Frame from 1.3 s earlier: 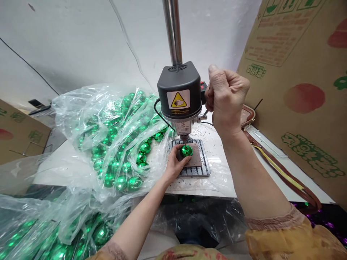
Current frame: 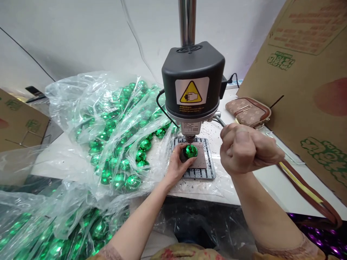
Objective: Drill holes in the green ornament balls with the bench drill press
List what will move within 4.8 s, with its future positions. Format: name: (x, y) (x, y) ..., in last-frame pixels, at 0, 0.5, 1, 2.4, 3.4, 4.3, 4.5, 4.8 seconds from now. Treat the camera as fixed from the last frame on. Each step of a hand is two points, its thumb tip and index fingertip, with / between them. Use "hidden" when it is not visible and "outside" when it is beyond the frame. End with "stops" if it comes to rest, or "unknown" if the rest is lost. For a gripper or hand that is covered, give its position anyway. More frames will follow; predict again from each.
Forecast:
green ornament ball: (190, 152) (191, 152) (191, 152) (202, 213) hidden hidden hidden hidden
green ornament ball: (145, 145) (145, 145) (145, 145) (145, 145) (145, 145) (142, 152) (161, 157) (179, 150)
drill press feed lever: (223, 125) (221, 128) (223, 121) (226, 108) (220, 109) (218, 104) (224, 107) (229, 105)
left hand: (195, 157)/(189, 146) (195, 157)/(189, 146) (196, 157)/(188, 146) (196, 221)/(206, 217) (166, 199)/(172, 193) (136, 153)/(140, 144) (160, 156)/(158, 148) (181, 152)/(175, 145)
right hand: (232, 133)/(243, 156) (222, 145)/(238, 162) (235, 118)/(244, 145) (245, 51)/(236, 93) (234, 67)/(233, 98) (230, 59)/(231, 95) (237, 56)/(235, 91) (244, 38)/(238, 91)

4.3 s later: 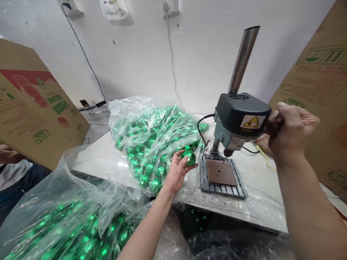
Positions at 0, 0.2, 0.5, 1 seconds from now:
green ornament ball: (189, 157) (201, 165) (214, 162) (217, 163)
drill press feed lever: (269, 126) (272, 128) (275, 128) (277, 125)
left hand: (188, 156)/(185, 152) (204, 162)/(197, 157) (219, 163)/(209, 158) (223, 166)/(215, 156)
right hand: (278, 105)/(279, 122) (281, 104)/(279, 120) (285, 97)/(280, 121) (294, 93)/(280, 119)

